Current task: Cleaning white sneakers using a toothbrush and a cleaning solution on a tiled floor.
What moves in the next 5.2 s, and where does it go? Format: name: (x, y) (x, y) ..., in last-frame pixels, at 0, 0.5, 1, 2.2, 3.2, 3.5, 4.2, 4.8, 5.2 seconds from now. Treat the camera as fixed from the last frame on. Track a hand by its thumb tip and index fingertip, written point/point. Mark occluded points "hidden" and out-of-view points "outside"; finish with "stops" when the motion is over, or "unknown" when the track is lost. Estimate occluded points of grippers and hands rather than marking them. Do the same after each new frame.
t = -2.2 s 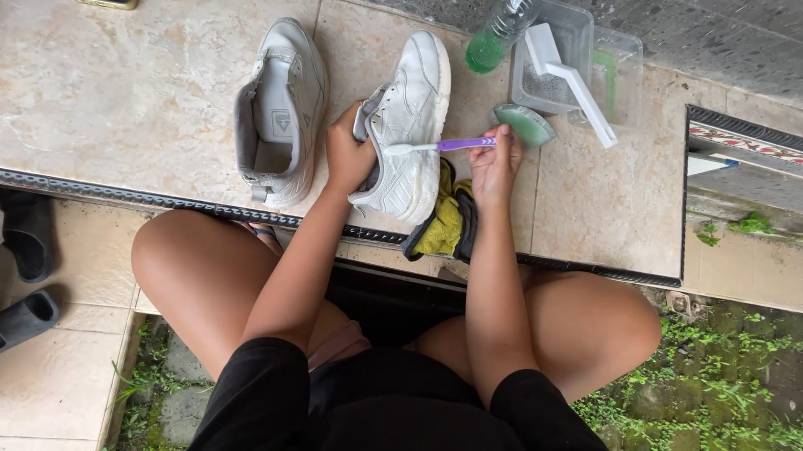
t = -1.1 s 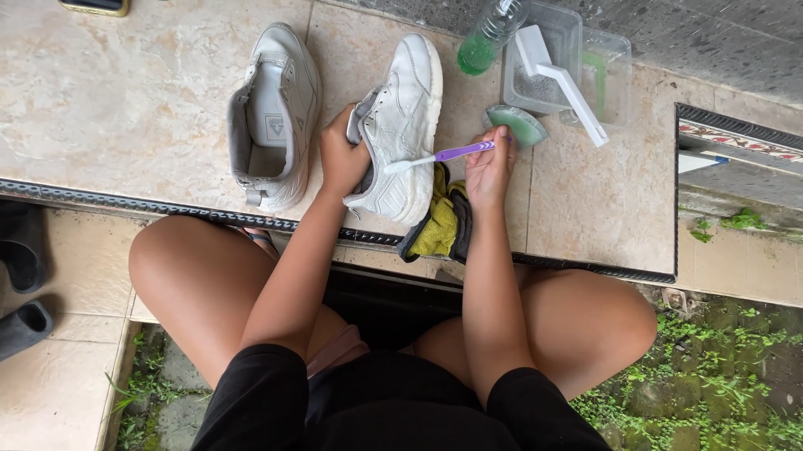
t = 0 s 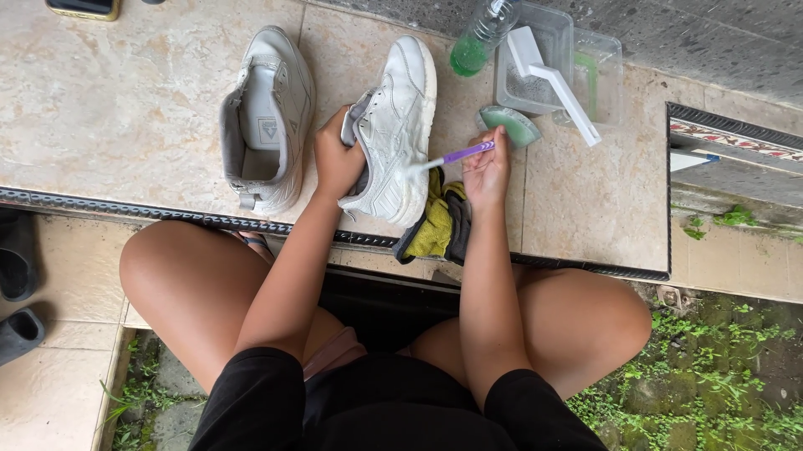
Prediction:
purple and white toothbrush: (453, 158) (466, 167) (478, 148) (468, 136) (454, 144) (472, 152) (471, 147) (536, 115) (536, 119)
right hand: (508, 128)/(490, 139) (521, 131)/(501, 143) (538, 142)/(516, 148) (526, 129)/(507, 135) (517, 128)/(498, 135) (534, 138)/(514, 146) (535, 135)/(517, 147) (549, 144)/(545, 148) (553, 149)/(550, 151)

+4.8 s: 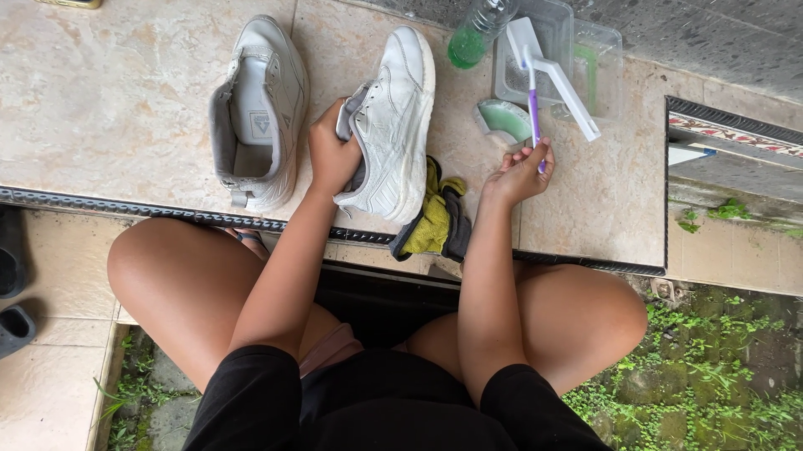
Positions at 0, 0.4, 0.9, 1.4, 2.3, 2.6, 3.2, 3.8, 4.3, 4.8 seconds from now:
purple and white toothbrush: (534, 109) (535, 114) (537, 114) (564, 96) (547, 113) (519, 110) (523, 130) (542, 151) (537, 145) (537, 144)
right hand: (548, 139)/(543, 143) (552, 145)/(549, 146) (558, 152)/(551, 144) (573, 99)/(583, 90) (574, 140)/(571, 136) (569, 139)/(553, 134) (570, 147)/(551, 153) (591, 167)/(573, 167) (584, 165)/(571, 161) (586, 164)/(569, 166)

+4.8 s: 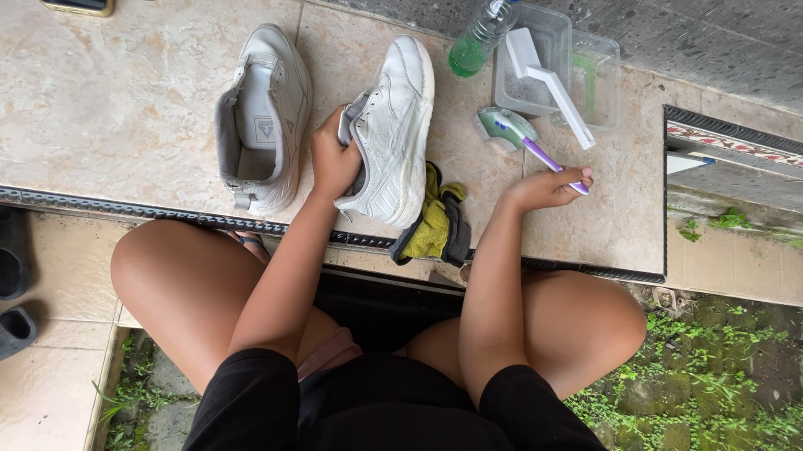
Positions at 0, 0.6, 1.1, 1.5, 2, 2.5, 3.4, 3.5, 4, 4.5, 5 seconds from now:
purple and white toothbrush: (537, 152) (492, 134) (489, 125) (482, 131) (476, 138) (472, 142) (477, 135) (478, 126) (474, 134) (472, 147) (471, 159)
right hand: (586, 171)/(569, 173) (542, 140)/(520, 141) (536, 135)/(515, 136) (534, 132)/(511, 137) (527, 132)/(506, 140) (522, 130)/(495, 141) (526, 131)/(503, 137) (524, 131)/(503, 134) (515, 124)/(497, 138) (506, 127)/(493, 145) (500, 129)/(489, 149)

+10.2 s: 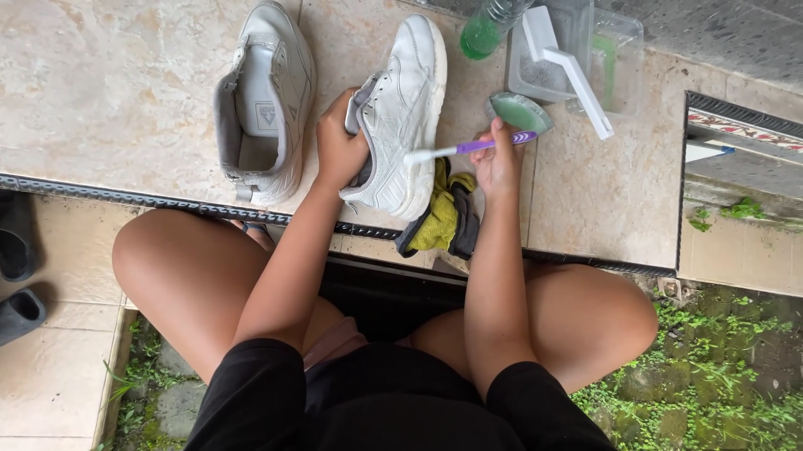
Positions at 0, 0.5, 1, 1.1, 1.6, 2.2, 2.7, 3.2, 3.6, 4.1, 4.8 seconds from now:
purple and white toothbrush: (470, 147) (487, 127) (474, 159) (473, 160) (471, 157) (471, 153) (473, 149) (476, 150) (534, 91) (565, 104) (570, 88)
right hand: (499, 117)/(487, 138) (522, 110)/(505, 127) (503, 120)/(490, 151) (501, 121)/(488, 154) (500, 119)/(485, 149) (496, 115)/(487, 139) (493, 111)/(487, 118) (517, 112)/(495, 126) (564, 124)/(543, 113) (558, 114)/(572, 102) (576, 86)/(572, 81)

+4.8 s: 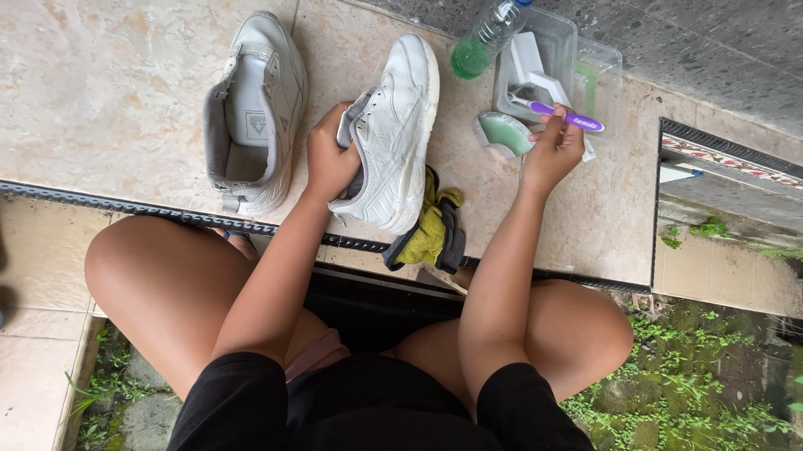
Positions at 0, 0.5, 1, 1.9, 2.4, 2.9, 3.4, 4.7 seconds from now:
purple and white toothbrush: (556, 113) (559, 110) (541, 129) (548, 130) (452, 153) (460, 142) (460, 141) (468, 142)
right hand: (562, 111)/(558, 106) (568, 105)/(563, 103) (548, 138)/(546, 130) (571, 146)/(559, 146) (481, 139)/(478, 156) (481, 135)/(484, 146) (486, 134)/(484, 145) (491, 137)/(489, 149)

